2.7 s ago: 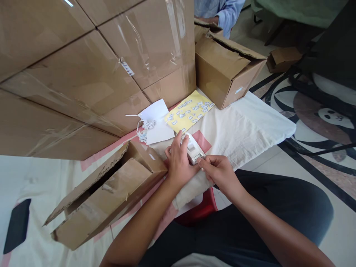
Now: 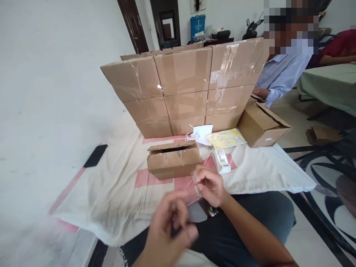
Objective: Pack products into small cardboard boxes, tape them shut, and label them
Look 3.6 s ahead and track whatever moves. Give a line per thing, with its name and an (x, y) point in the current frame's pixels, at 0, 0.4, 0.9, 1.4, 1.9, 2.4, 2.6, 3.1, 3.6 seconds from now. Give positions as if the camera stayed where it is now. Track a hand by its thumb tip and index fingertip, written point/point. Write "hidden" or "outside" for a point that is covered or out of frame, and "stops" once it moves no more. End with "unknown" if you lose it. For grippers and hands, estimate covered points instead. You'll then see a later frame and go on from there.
strip of clear tape: (197, 190) (187, 192) (181, 190) (157, 177) (161, 158) (162, 155) stops
left hand: (187, 202)/(182, 184) (186, 188)/(185, 193) (177, 193)/(179, 194) (159, 178)/(159, 178) (160, 161)/(157, 161) (163, 155)/(161, 155) (164, 153)/(161, 155) (163, 153)/(160, 142) (165, 153)/(160, 148)
right hand: (199, 183)/(201, 187) (190, 196)/(194, 199) (185, 188)/(186, 184) (193, 161)/(191, 144) (187, 164)/(184, 149) (187, 163)/(184, 149) (187, 163)/(184, 149) stops

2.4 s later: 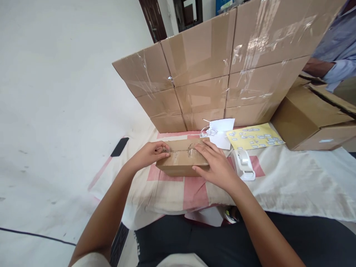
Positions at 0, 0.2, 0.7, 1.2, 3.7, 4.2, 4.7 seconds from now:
yellow label sheet: (255, 137) (255, 137) (255, 137) (255, 137) (255, 137) (255, 137) (247, 138)
left hand: (170, 154)/(168, 153) (171, 152)/(168, 153) (171, 152)/(168, 139) (172, 151)/(169, 145) (237, 240)/(240, 238) (253, 234)/(254, 235) (259, 180)/(262, 166)

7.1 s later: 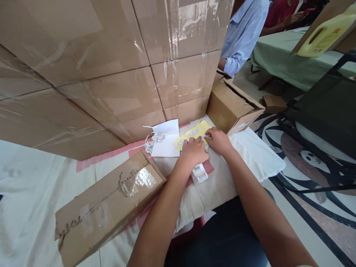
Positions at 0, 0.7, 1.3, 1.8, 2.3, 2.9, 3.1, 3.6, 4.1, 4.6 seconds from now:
yellow label sheet: (193, 136) (193, 137) (190, 137) (188, 138) (189, 138) (189, 139) (188, 138) (187, 139) (189, 138) (205, 134)
small white label: hidden hidden hidden hidden hidden hidden hidden (197, 133) (199, 130) (203, 128)
left hand: (205, 152)/(204, 150) (205, 151)/(204, 150) (206, 152)/(203, 148) (206, 152)/(203, 149) (207, 152)/(204, 148) (207, 152)/(203, 149) (207, 152)/(204, 149) (207, 151)/(199, 143) (206, 151)/(200, 145) (201, 130)/(200, 129)
right hand: (207, 137)/(206, 137) (209, 137)/(207, 138) (198, 134)/(196, 131) (201, 133)/(196, 132) (202, 132)/(198, 133) (201, 133)/(197, 133) (199, 134)/(197, 132) (198, 134)/(197, 132) (201, 131)/(200, 129) (203, 129)/(208, 127)

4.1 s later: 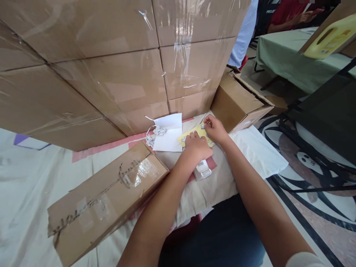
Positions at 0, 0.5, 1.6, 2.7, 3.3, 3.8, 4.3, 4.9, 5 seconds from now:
yellow label sheet: (195, 133) (212, 131) stops
small white label: (203, 125) (210, 123) (216, 124) (216, 123) (214, 124) stops
left hand: (210, 147)/(203, 141) (207, 125)/(206, 124) (210, 125)/(213, 126) (211, 125)/(212, 127) (208, 124)/(209, 125) (209, 125)/(210, 128) (208, 125)/(209, 127) stops
right hand: (205, 127)/(204, 124) (210, 123)/(216, 122) (213, 123)/(215, 127) (214, 122)/(215, 128) (215, 124)/(214, 128) (212, 124)/(214, 127) stops

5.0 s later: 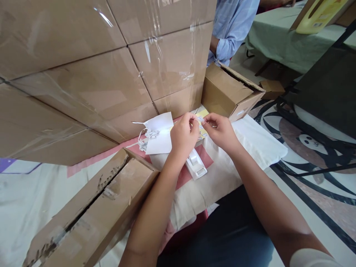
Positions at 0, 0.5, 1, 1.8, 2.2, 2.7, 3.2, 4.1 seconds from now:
small cardboard box with handwriting: (95, 213) (95, 213) (95, 213) (110, 203) (117, 198) stops
small white label: (201, 120) (203, 123) (202, 122) (192, 124) (156, 168) (152, 170) (148, 174) (150, 175)
left hand: (194, 120)/(196, 122) (189, 118)/(191, 119) (194, 127)/(193, 126) (154, 170)/(134, 148) (125, 227)/(108, 192) (131, 226)/(114, 192) stops
right hand: (201, 123)/(203, 125) (204, 125)/(205, 127) (207, 125)/(207, 127) (202, 132)/(199, 131) (165, 177)/(159, 179) (161, 181)/(156, 184) (155, 184)/(153, 186) (153, 185)/(153, 185)

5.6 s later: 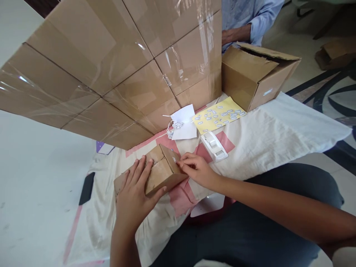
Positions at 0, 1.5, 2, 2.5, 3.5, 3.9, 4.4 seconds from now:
small cardboard box with handwriting: (153, 174) (307, 111) hidden hidden (250, 84) (257, 82) (254, 83)
small white label: (177, 162) (170, 152) stops
left hand: (163, 184)/(152, 160) (149, 191)/(145, 184) (131, 198)/(128, 192) (122, 200)/(127, 192) (132, 198)/(137, 192) (141, 197)/(143, 192) (143, 197)/(144, 193)
right hand: (181, 163)/(182, 173) (316, 147)/outside unknown

